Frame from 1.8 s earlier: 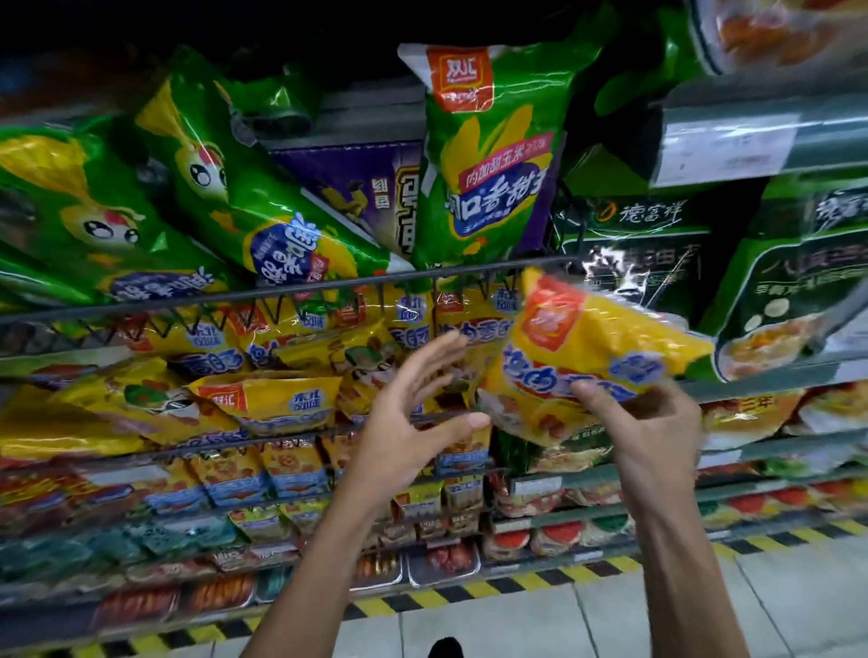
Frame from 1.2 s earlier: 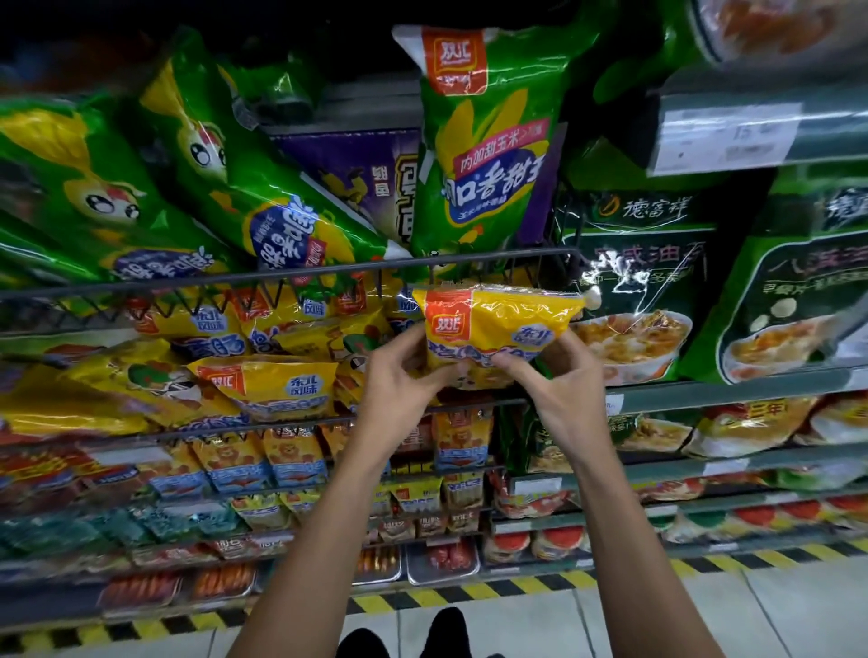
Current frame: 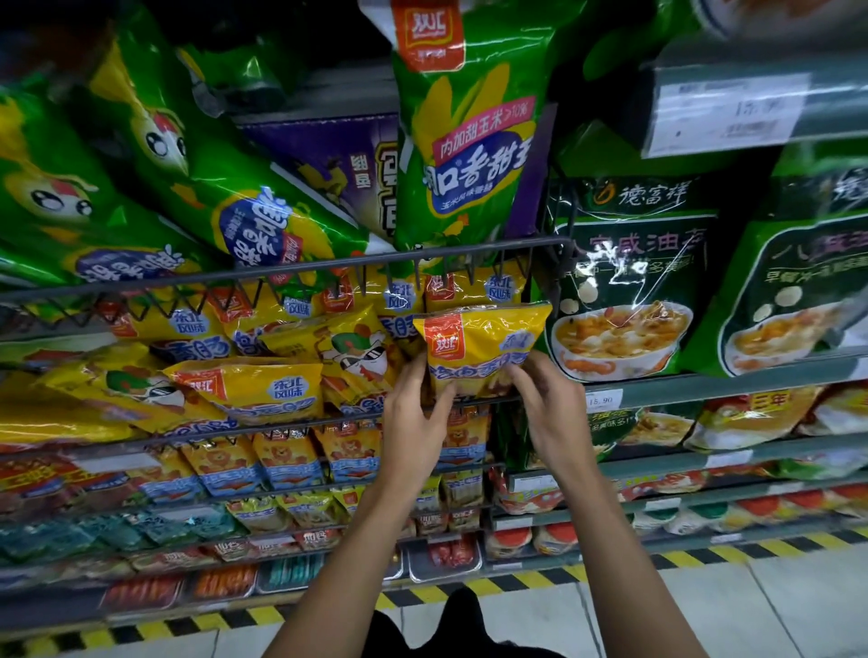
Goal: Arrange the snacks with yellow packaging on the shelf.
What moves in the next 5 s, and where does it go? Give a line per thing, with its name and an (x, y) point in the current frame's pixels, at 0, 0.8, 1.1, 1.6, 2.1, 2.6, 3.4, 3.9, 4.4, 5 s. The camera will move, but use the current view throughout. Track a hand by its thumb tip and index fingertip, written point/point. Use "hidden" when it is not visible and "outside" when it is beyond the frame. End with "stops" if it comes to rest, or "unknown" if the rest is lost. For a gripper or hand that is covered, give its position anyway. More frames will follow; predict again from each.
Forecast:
yellow chicken sausage bag: (477, 349) (476, 334) (475, 339) (477, 328) (476, 334) (458, 332) stops
yellow chicken sausage bag: (349, 355) (349, 355) (349, 355) (349, 355) (349, 355) (349, 355) (352, 357) (357, 365) (307, 379) (326, 390)
left hand: (456, 379)/(437, 346) (448, 359)/(440, 364) (442, 383)/(420, 341) (458, 400)/(458, 347) (463, 397)/(436, 332) (433, 419)/(419, 357) (307, 422)/(293, 372) (307, 403)/(282, 367) (338, 424)/(327, 411) (334, 440)/(328, 465)
right hand: (506, 369)/(503, 368) (514, 344)/(509, 356) (529, 367)/(544, 338) (501, 380)/(522, 331) (511, 341)/(513, 334) (524, 371)/(534, 343) (375, 375)/(398, 337) (394, 392)/(416, 353) (362, 388)/(385, 323) (407, 419)/(457, 358)

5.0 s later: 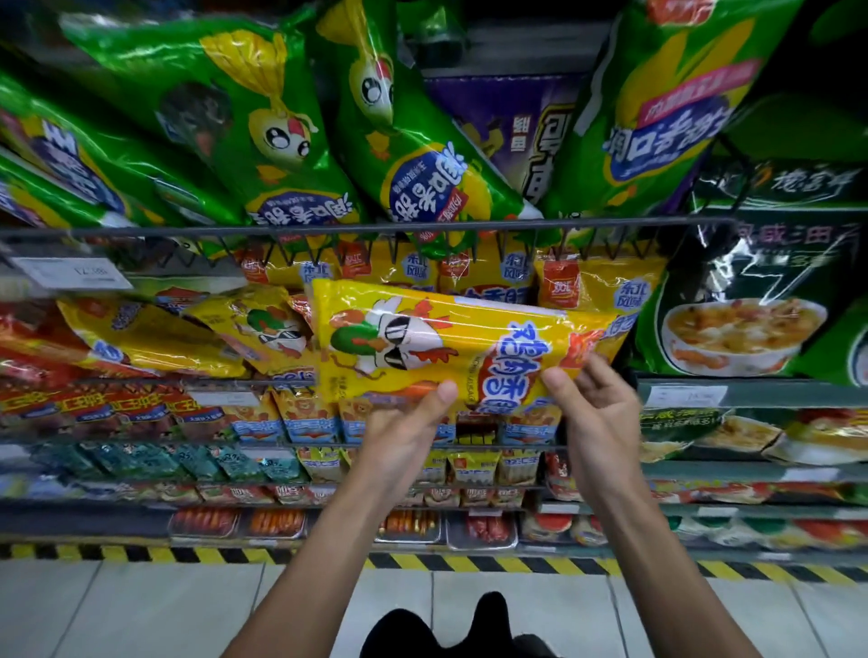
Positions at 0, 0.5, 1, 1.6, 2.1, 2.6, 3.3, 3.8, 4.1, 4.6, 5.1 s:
yellow chicken sausage bag: (454, 350) (542, 393) (502, 396) (490, 298) (483, 325) (485, 317) (487, 320) (491, 305) (493, 304) (488, 316) (488, 316)
left hand: (467, 397)/(452, 421) (473, 455)/(450, 384) (482, 433)/(476, 386) (478, 332)/(459, 286) (471, 346)/(447, 318) (456, 344)/(434, 316) (461, 345)/(440, 327) (518, 353)/(517, 294) (524, 349)/(523, 289) (362, 393)/(359, 352) (320, 367)/(303, 313)
right hand: (553, 384)/(575, 334) (593, 356)/(605, 312) (556, 356)/(578, 279) (530, 317)/(528, 294) (507, 341)/(513, 347) (519, 342)/(512, 349) (521, 343)/(523, 369) (550, 341)/(574, 291) (538, 341)/(573, 288) (461, 397)/(459, 352) (379, 353)/(393, 353)

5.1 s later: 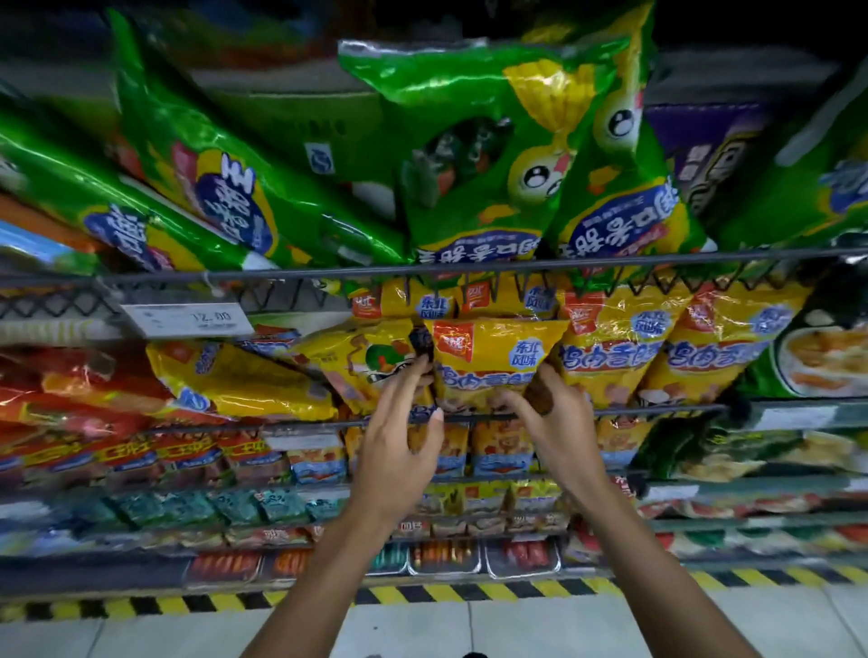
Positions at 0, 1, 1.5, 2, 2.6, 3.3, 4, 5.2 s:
yellow chicken sausage bag: (488, 362) (514, 361) (517, 356) (533, 350) (531, 353) (469, 366) stops
yellow chicken sausage bag: (369, 364) (369, 364) (369, 364) (369, 364) (369, 364) (369, 364) (352, 386) (437, 405)
left hand: (441, 408)/(428, 352) (481, 391)/(462, 359) (481, 380)/(451, 371) (506, 385)/(498, 326) (504, 375)/(499, 315) (338, 407)/(286, 365) (344, 413)/(334, 358) (331, 474)/(332, 414)
right hand: (498, 389)/(513, 389) (543, 379)/(538, 371) (549, 365)/(540, 377) (526, 379)/(550, 325) (528, 364)/(557, 308) (415, 428)/(429, 368) (417, 409)/(431, 368) (478, 418)/(497, 378)

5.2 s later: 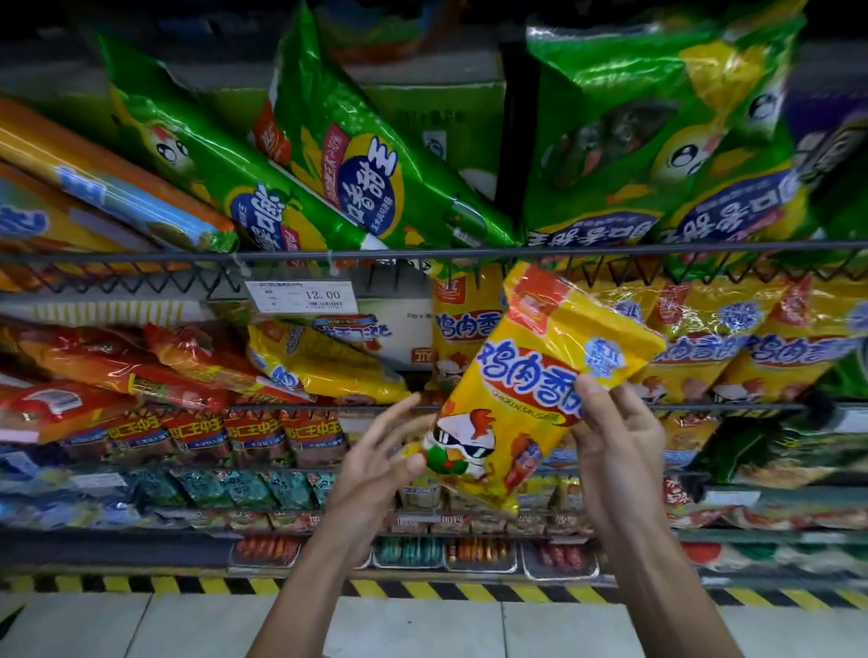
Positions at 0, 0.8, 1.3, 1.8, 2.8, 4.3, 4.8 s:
yellow chicken sausage bag: (529, 387) (462, 359) (473, 336) (475, 350) (467, 347) (469, 324) (473, 332)
left hand: (430, 446)/(417, 394) (449, 387)/(440, 345) (451, 375)/(446, 338) (436, 376)/(437, 371) (439, 365)/(433, 375) (512, 356)/(512, 299) (356, 428)/(357, 388)
right hand: (579, 397)/(581, 364) (485, 378)/(494, 334) (487, 364)/(506, 331) (497, 400)/(538, 347) (477, 406)/(513, 342) (547, 344)/(579, 296) (427, 431)/(424, 384)

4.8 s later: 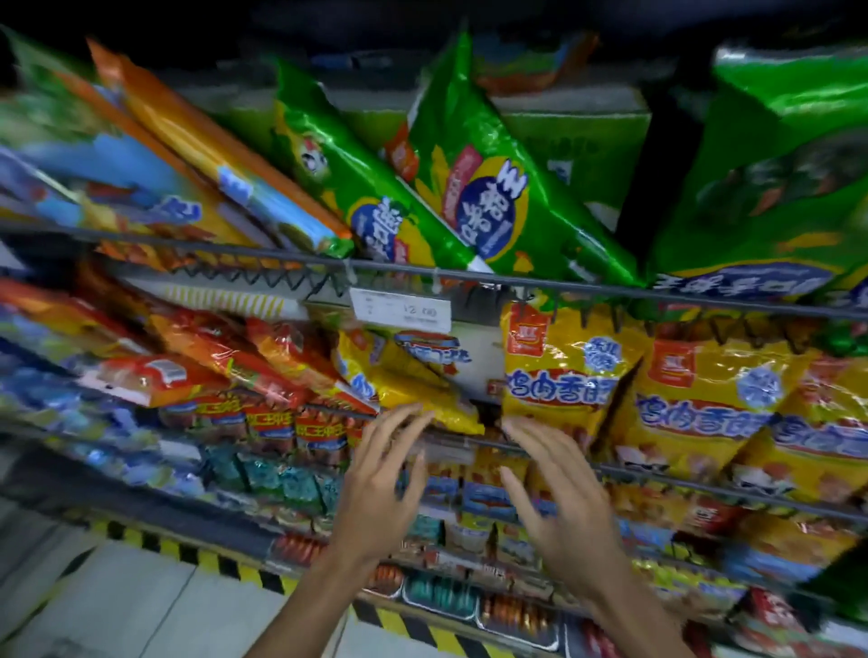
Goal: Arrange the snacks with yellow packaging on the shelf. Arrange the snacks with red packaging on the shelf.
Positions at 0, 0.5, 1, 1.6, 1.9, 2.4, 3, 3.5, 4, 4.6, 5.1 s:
yellow chicken sausage bag: (400, 383) (368, 366) (382, 392) (412, 385) (398, 418) (399, 442) (401, 369) (433, 372) (435, 362) (435, 358) (444, 357)
left hand: (424, 451)/(432, 410) (362, 435)/(380, 409) (402, 433)/(402, 407) (397, 415)/(409, 384) (402, 465)/(421, 425) (415, 503)/(432, 457) (426, 408)/(422, 357) (428, 411)/(431, 374) (425, 370)/(418, 378) (422, 375)/(414, 375) (425, 372)/(421, 382)
right hand: (501, 470)/(504, 419) (390, 406)/(405, 360) (444, 435)/(440, 387) (404, 425)/(424, 407) (414, 435)/(439, 416) (441, 424)/(447, 413) (441, 425)/(420, 378) (466, 407)/(489, 385) (475, 388)/(474, 404) (461, 411)/(492, 395) (477, 432)/(533, 390)

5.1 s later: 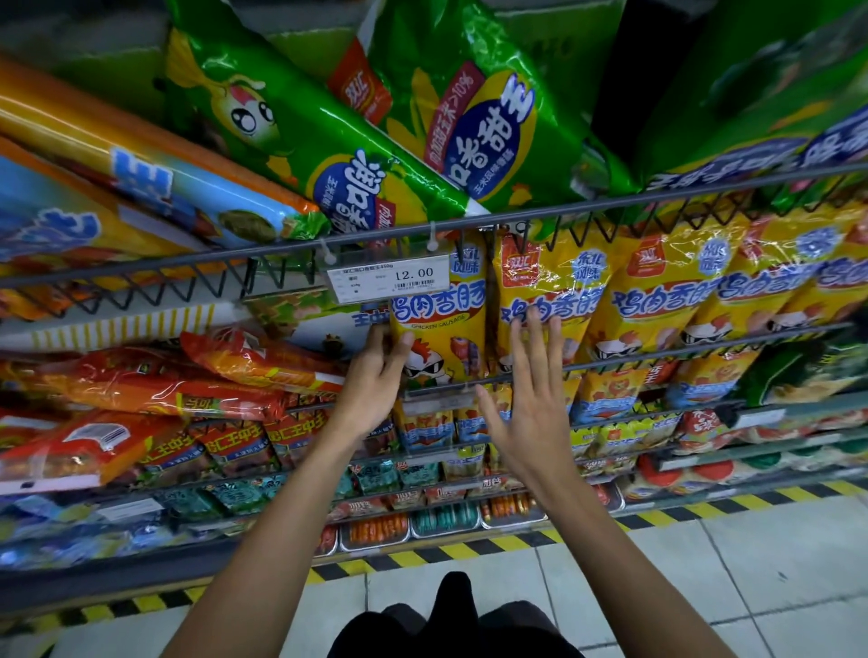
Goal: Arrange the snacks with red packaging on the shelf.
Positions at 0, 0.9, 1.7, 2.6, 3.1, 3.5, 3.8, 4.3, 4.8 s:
yellow chicken sausage bag: (439, 315) (440, 317) (401, 329) stops
red-orange sausage bag: (260, 362) (260, 362) (220, 362) (211, 422) (212, 433) (208, 439) (247, 434) (224, 460) (235, 395)
left hand: (408, 336)/(403, 346) (415, 360)/(389, 326) (243, 425)/(251, 388) (268, 449)/(269, 396) (250, 476)/(271, 425) (203, 484)/(262, 434) (226, 510)/(245, 460) (259, 537)/(269, 475) (281, 441)/(258, 385)
right hand: (480, 375)/(524, 319) (449, 416)/(470, 354) (276, 395)/(286, 347) (287, 422)/(273, 422) (336, 459)/(364, 408) (306, 448)/(352, 395) (312, 416)/(360, 355) (281, 442)/(309, 369) (306, 423)/(307, 357)

